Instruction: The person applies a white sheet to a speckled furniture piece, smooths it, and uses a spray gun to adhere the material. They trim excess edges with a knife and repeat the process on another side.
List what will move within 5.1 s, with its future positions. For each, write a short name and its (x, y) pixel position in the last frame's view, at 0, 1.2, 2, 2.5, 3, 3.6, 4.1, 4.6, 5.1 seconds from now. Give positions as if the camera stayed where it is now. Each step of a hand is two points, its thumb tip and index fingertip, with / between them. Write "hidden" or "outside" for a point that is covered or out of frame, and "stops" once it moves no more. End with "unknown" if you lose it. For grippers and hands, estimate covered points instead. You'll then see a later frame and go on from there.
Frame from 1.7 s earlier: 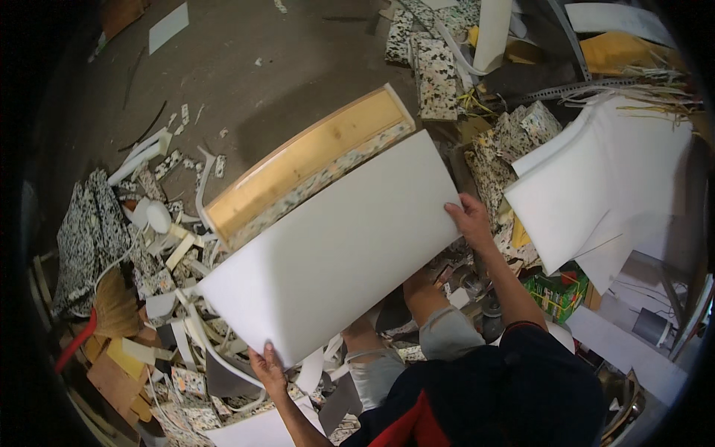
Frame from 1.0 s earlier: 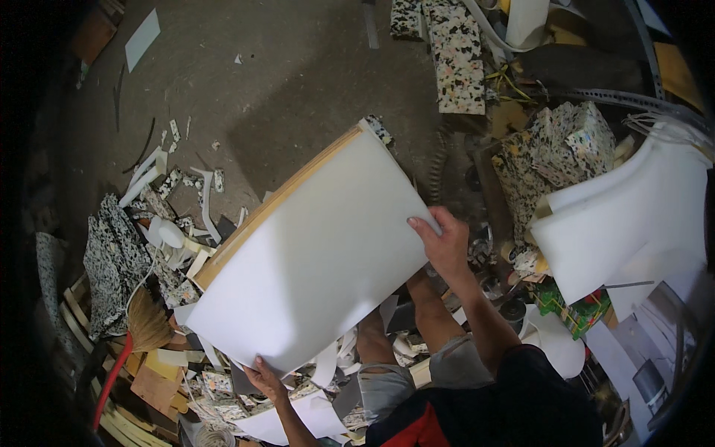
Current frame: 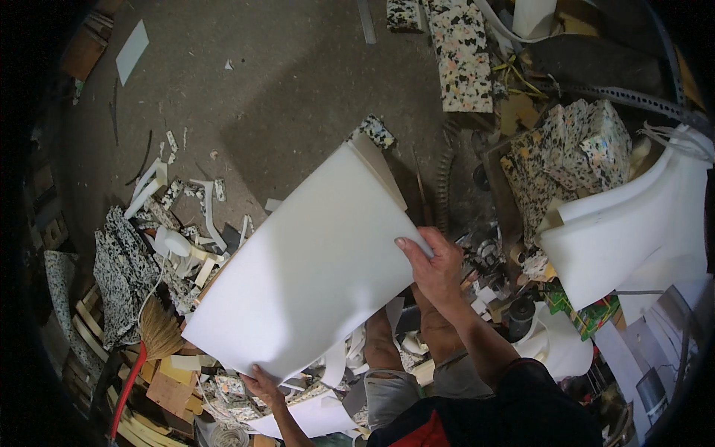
white foam sheet: (307, 268) (318, 257) (295, 263) (274, 286) (239, 311) (244, 306) stops
left hand: (253, 366)/(243, 362) (249, 360)/(240, 356) (259, 355)/(250, 350) (267, 349)/(263, 346) (263, 343)/(259, 337) (258, 340)/(255, 331) (267, 344)/(267, 338) (267, 341)/(268, 334) (268, 336)/(268, 329)
right hand: (401, 241)/(409, 237) (398, 236)/(408, 235) (346, 229)/(350, 154) (350, 207)/(343, 154) (211, 275)/(206, 256) (217, 259)/(226, 248) (221, 271)/(227, 254) (221, 268)/(229, 255) (218, 270)/(208, 248)

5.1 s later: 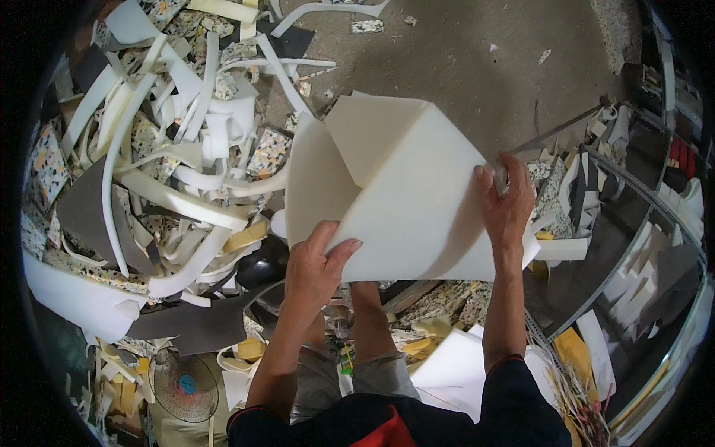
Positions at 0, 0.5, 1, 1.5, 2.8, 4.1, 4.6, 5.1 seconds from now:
white foam sheet: (425, 203) (440, 199) (454, 211) (465, 229) (476, 243) (431, 202) (408, 219) (396, 223)
left hand: (357, 241)/(344, 225) (353, 236)/(339, 223) (328, 209)/(319, 191) (456, 221)/(480, 179) unknown
right hand: (482, 169)/(500, 153) (381, 194)/(428, 128) (358, 194)/(408, 131) (444, 251)/(489, 227) (482, 245)/(511, 230) (492, 226)/(523, 214) (490, 208)/(519, 183) (520, 185)/(532, 159)

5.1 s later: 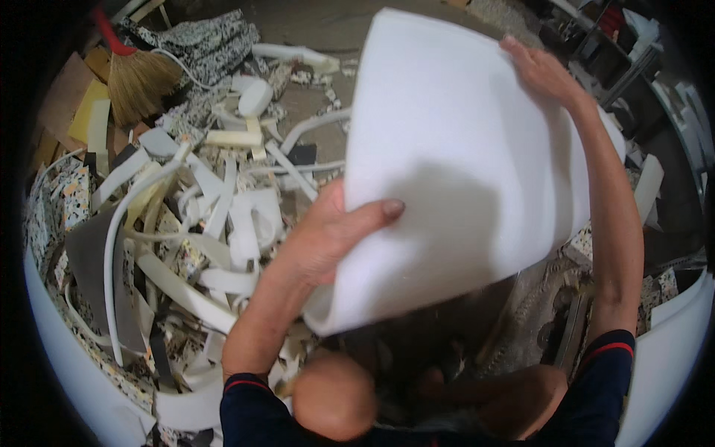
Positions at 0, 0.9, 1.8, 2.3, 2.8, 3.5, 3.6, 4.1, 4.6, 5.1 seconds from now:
white foam sheet: (464, 168) (503, 153) (505, 155) (504, 173) (499, 195) (496, 205) (496, 206) (495, 216) (483, 217) (461, 215)
left hand: (402, 207)/(407, 183) (380, 293)/(391, 288) (376, 337)/(387, 317) (323, 133)/(328, 108) (365, 89)/(390, 76) (373, 98)/(385, 79) (371, 94)/(385, 78) (324, 82)/(374, 72) (311, 31)/(352, 20) (403, 59)/(397, 30)
right hand: (507, 41)/(506, 45) (501, 42)/(508, 46) (394, 10)/(416, 22) (400, 26)/(412, 34) (402, 47)/(411, 50) (403, 56)/(412, 61) (402, 56)/(409, 53) (349, 88)/(376, 37) (404, 47)/(434, 22) (550, 112)/(563, 98)

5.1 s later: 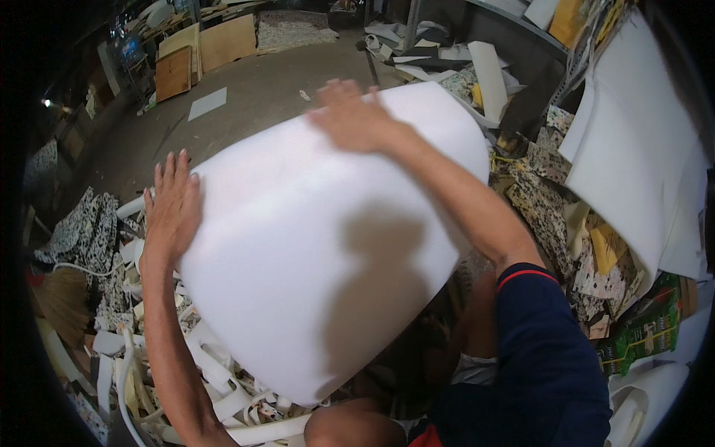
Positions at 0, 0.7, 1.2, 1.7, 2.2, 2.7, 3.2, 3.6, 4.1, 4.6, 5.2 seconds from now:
white foam sheet: (330, 235) (328, 241) (322, 226) (324, 221) (323, 215) (342, 249) (356, 243) (344, 262) (259, 208) (297, 143) (297, 143)
wooden furniture piece with speckled foam: (198, 305) (198, 305) (198, 305) (198, 305) (198, 305) (198, 305) (198, 305) (198, 305) (198, 305) (198, 305) (331, 246)
left hand: (190, 181)/(179, 157) (185, 191)/(173, 164) (137, 198)/(132, 188) (179, 267)/(188, 272) (196, 262)/(208, 270) (238, 307)/(253, 313) (306, 354)/(300, 359) (319, 376)/(293, 377) (242, 359)/(269, 345) (296, 283)/(281, 270) (307, 356)/(325, 345)
right hand: (312, 117)/(326, 89) (286, 150)/(302, 108) (481, 118)/(460, 128) (414, 164)/(411, 164) (418, 172)/(415, 182) (442, 202)/(428, 221) (435, 181)/(435, 160) (450, 271)/(446, 270) (428, 100)/(397, 112) (463, 266)/(455, 265) (496, 340)/(495, 344)

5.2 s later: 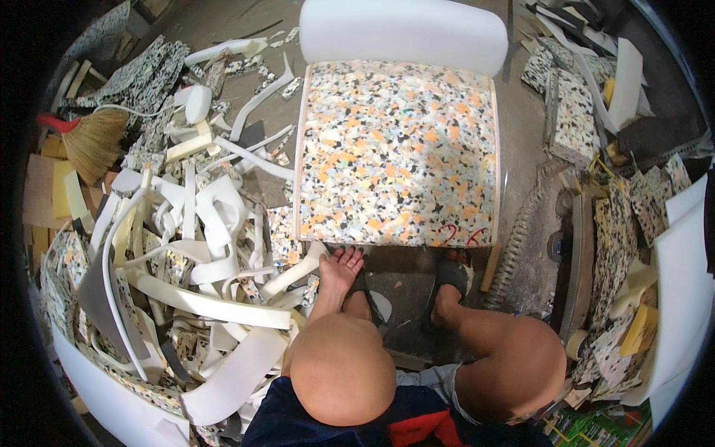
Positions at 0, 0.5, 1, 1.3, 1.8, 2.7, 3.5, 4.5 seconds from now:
white foam sheet: (402, 34) (403, 56) (390, 59) (377, 55) (377, 52) (395, 48) (411, 44) (402, 38)
wooden furniture piece with speckled foam: (398, 151) (406, 167) (417, 180) (406, 180) (404, 174) (404, 164) (404, 157) (398, 150)
metal spray gun with coiled hose: (526, 335) (525, 338) (521, 283) (519, 285) (523, 266) (525, 223) (524, 153) (543, 252)
left hand: (319, 251)/(343, 247) (299, 239)/(324, 233) (290, 230)/(309, 229) (288, 230)/(307, 227) (286, 229)/(303, 227) (288, 232)/(305, 232) (293, 234)/(311, 232) (318, 227)/(328, 224)
right hand: (499, 337)/(495, 339) (508, 363)/(505, 363) (540, 296)/(537, 283) (533, 290)/(534, 271) (538, 276)/(536, 262) (543, 223)/(542, 232) (534, 144)/(535, 159) (573, 240)/(559, 254)

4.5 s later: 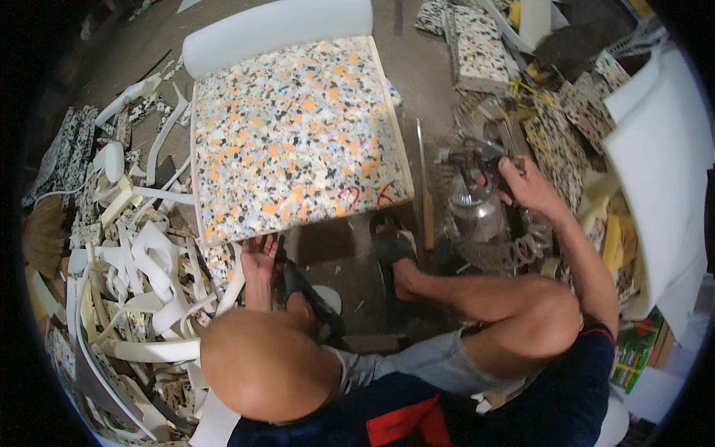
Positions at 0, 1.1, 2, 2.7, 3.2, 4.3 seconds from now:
metal spray gun with coiled hose: (475, 184) (399, 253) (385, 235) (368, 187) (360, 148) (254, 208)
left hand: (244, 239)/(253, 233) (131, 364)/(112, 327) (156, 390)/(130, 341) (169, 407)/(144, 355) (175, 419)/(148, 368) (177, 441)/(158, 389)
right hand: (496, 157)/(489, 179) (404, 238)/(411, 246) (385, 222)/(392, 228) (383, 160)/(385, 181) (374, 109)/(376, 129) (235, 196)/(271, 200)

